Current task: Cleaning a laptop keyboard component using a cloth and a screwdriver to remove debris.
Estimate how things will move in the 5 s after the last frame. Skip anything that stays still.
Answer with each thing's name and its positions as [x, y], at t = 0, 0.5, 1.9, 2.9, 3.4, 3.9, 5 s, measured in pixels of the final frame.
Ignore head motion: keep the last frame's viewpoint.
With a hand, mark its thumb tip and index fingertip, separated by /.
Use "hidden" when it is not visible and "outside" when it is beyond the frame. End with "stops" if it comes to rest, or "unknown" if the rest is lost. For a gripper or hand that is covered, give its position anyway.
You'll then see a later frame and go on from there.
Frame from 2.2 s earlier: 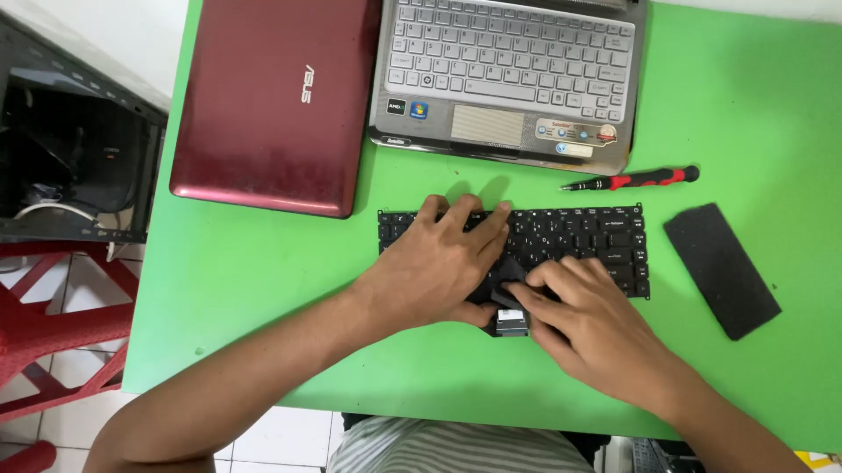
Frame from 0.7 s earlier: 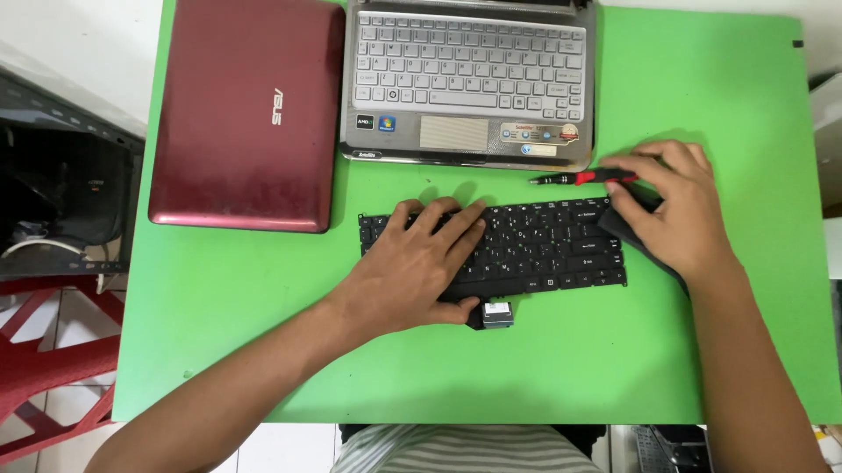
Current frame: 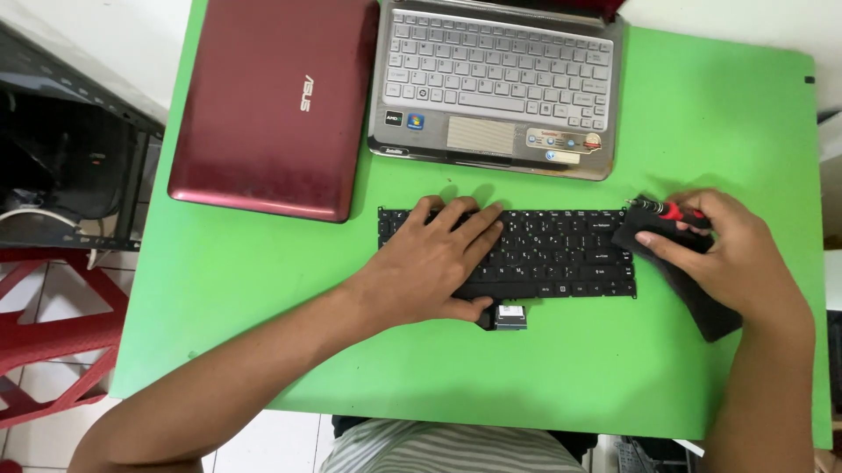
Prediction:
red and black screwdriver: [674, 212] [572, 274] [596, 258] [592, 268] [596, 267] [585, 266] [590, 262]
black cleaning cloth: [651, 234] [552, 286] [558, 284] [547, 262] [545, 255] stops
folded black cloth: [704, 296] [642, 261] stops
left hand: [491, 304]/[494, 224] [518, 286]/[522, 231] [509, 302]/[527, 253] [504, 305]/[516, 233] stops
right hand: [649, 241]/[667, 217] [555, 275]/[569, 274] [602, 267]/[601, 253] [601, 281]/[601, 264] [601, 276]/[605, 262] [593, 277]/[592, 262] [600, 272]/[599, 258]

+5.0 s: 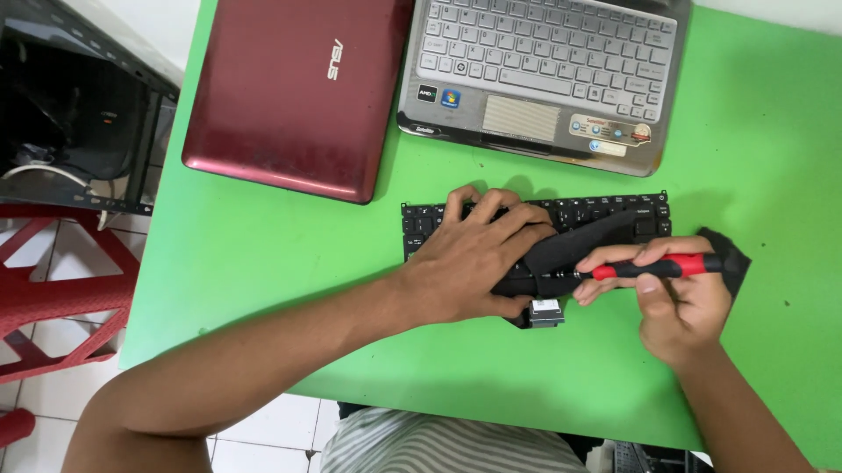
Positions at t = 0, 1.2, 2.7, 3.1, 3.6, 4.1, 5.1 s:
red and black screwdriver: [638, 268] [677, 307] [637, 270] [735, 219] [678, 237] [733, 246] [670, 256]
black cleaning cloth: [576, 250] [584, 241] [586, 297] [664, 241] [595, 269] [606, 268] [600, 277]
left hand: [530, 304]/[549, 229] [533, 277]/[546, 243] [546, 256]/[537, 280] [550, 302]/[551, 284] [534, 312]/[547, 225] [537, 305]/[557, 244] [539, 306]/[562, 240]
right hand: [644, 277]/[643, 262] [672, 323]/[667, 307] [608, 297]/[609, 261] [695, 237]/[706, 210] [640, 260]/[668, 217] [737, 248]/[710, 243] [668, 257]/[649, 249]

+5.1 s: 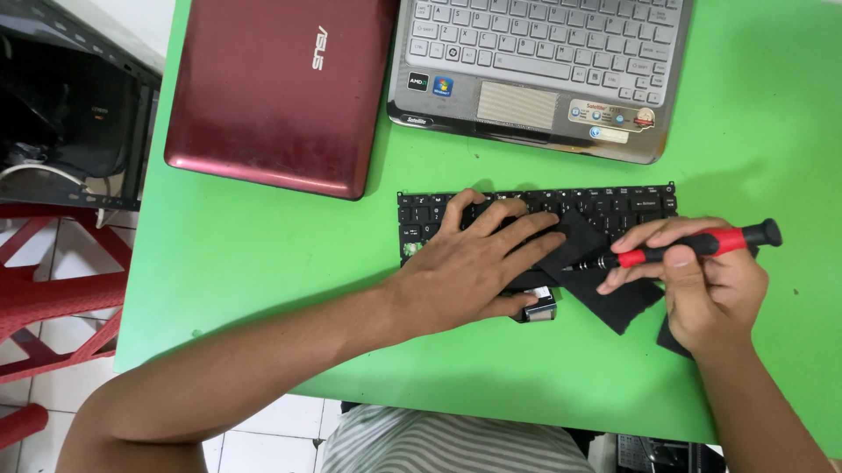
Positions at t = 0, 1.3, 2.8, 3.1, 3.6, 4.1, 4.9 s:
red and black screwdriver: [674, 250] [650, 272] [681, 251] [662, 254] [673, 250] [666, 261] [677, 249]
black cleaning cloth: [600, 272] [590, 273] [608, 258] [599, 270] [605, 269] [606, 269] [614, 251]
left hand: [538, 303]/[560, 235] [535, 299]/[558, 226] [538, 299]/[558, 225] [538, 299]/[558, 227] [537, 299]/[556, 228] [536, 295]/[555, 255] [558, 249]/[542, 232]
right hand: [672, 251]/[652, 242] [643, 278]/[634, 260] [674, 250]/[657, 239] [656, 256]/[639, 244] [666, 250]/[650, 242] [658, 262]/[643, 252] [671, 251]/[656, 245]

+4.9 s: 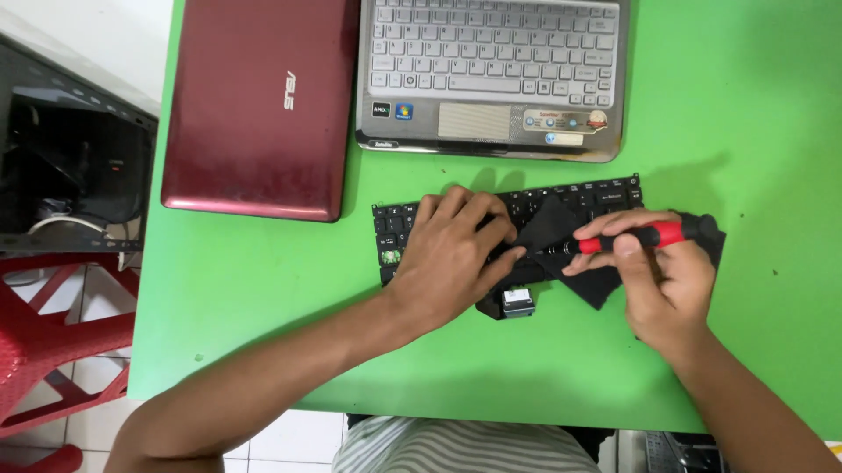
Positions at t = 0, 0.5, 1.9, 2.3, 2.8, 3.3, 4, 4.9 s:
red and black screwdriver: [629, 239] [680, 205] [676, 230] [625, 236] [597, 265] [643, 267] [638, 306] [647, 325]
black cleaning cloth: [572, 247] [596, 244] [584, 251] [550, 249] [539, 259] [571, 245] [581, 243] [616, 255]
black detached laptop keyboard: [510, 235] [508, 239] [508, 239] [505, 241] [505, 237] [513, 227] [511, 220] [505, 209]
left hand: [522, 250]/[507, 235] [552, 255]/[577, 243] [548, 267]/[569, 241] [494, 237]/[505, 224] [493, 241]/[504, 218] [517, 258]/[552, 229] [542, 262]/[526, 195] [548, 242]/[558, 215]
right hand: [622, 242]/[611, 237] [705, 198]/[668, 194] [674, 231]/[648, 229] [622, 237]/[608, 232] [596, 271]/[589, 255] [641, 270]/[638, 253] [611, 301]/[613, 292] [659, 352]/[652, 329]

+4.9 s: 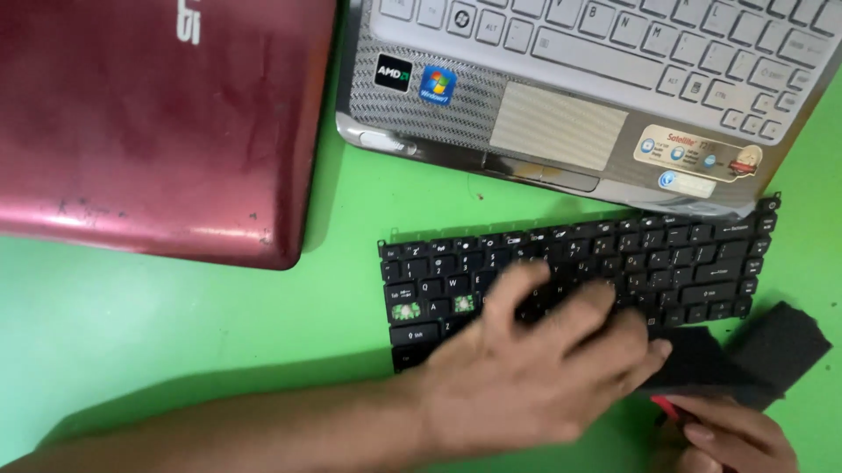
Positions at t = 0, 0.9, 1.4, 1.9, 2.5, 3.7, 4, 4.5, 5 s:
red and black screwdriver: [684, 420] [704, 463] [728, 446] [719, 449] [716, 451] [728, 463] [735, 461] [729, 449] [731, 453]
black cleaning cloth: [697, 364] [663, 360] [664, 357] [670, 357] [672, 358] [685, 364] [695, 361] [698, 353] [705, 350]
black detached laptop keyboard: [576, 286] [602, 292] [599, 292] [603, 294] [594, 285] [600, 284] [597, 284] [598, 287] [608, 291]
left hand: [630, 356]/[667, 338] [573, 390]/[658, 373] [568, 395]/[656, 373] [580, 392]/[654, 367] [579, 388]/[656, 365] [590, 387]/[676, 379] [580, 383]/[675, 370] [583, 386]/[678, 376] [595, 386]/[688, 383]
right hand: [693, 461]/[689, 427] [671, 435]/[660, 416] [706, 415]/[700, 398] [700, 414]/[687, 405] [705, 425]/[707, 410] [701, 422]/[700, 409] [716, 424]/[726, 405] [711, 428]/[722, 411] [715, 427]/[706, 407]

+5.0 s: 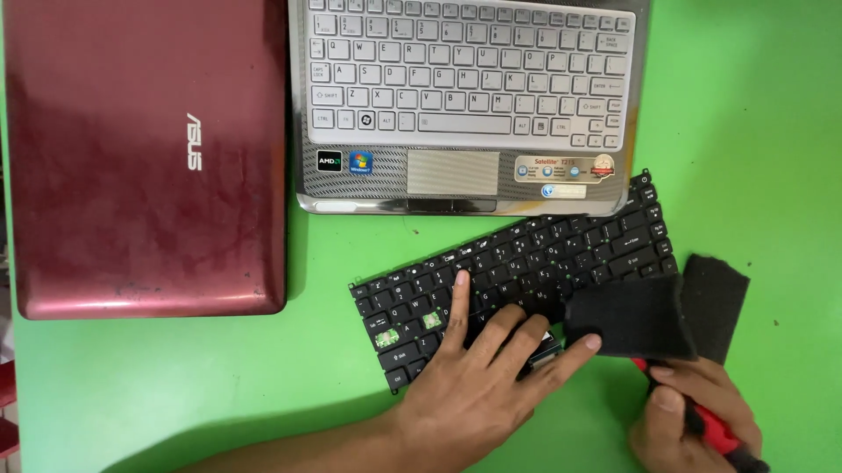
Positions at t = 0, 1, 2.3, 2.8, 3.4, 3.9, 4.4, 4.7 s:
red and black screwdriver: [691, 410] [711, 291] [676, 270] [670, 263] [654, 257] [678, 273] [670, 282] [668, 278]
black cleaning cloth: [628, 317] [605, 270] [589, 260] [589, 258] [578, 257] [588, 261] stops
black detached laptop keyboard: [520, 280] [523, 279] [502, 276] stops
left hand: [538, 363]/[595, 338] [501, 323]/[515, 279] [495, 324]/[500, 269] stops
right hand: [669, 388]/[663, 374] [713, 280]/[687, 278] [685, 255]/[660, 260] [682, 248]/[649, 253] [668, 239]/[641, 252] [695, 261]/[658, 262] [676, 271]/[657, 266] [675, 265]/[651, 264]

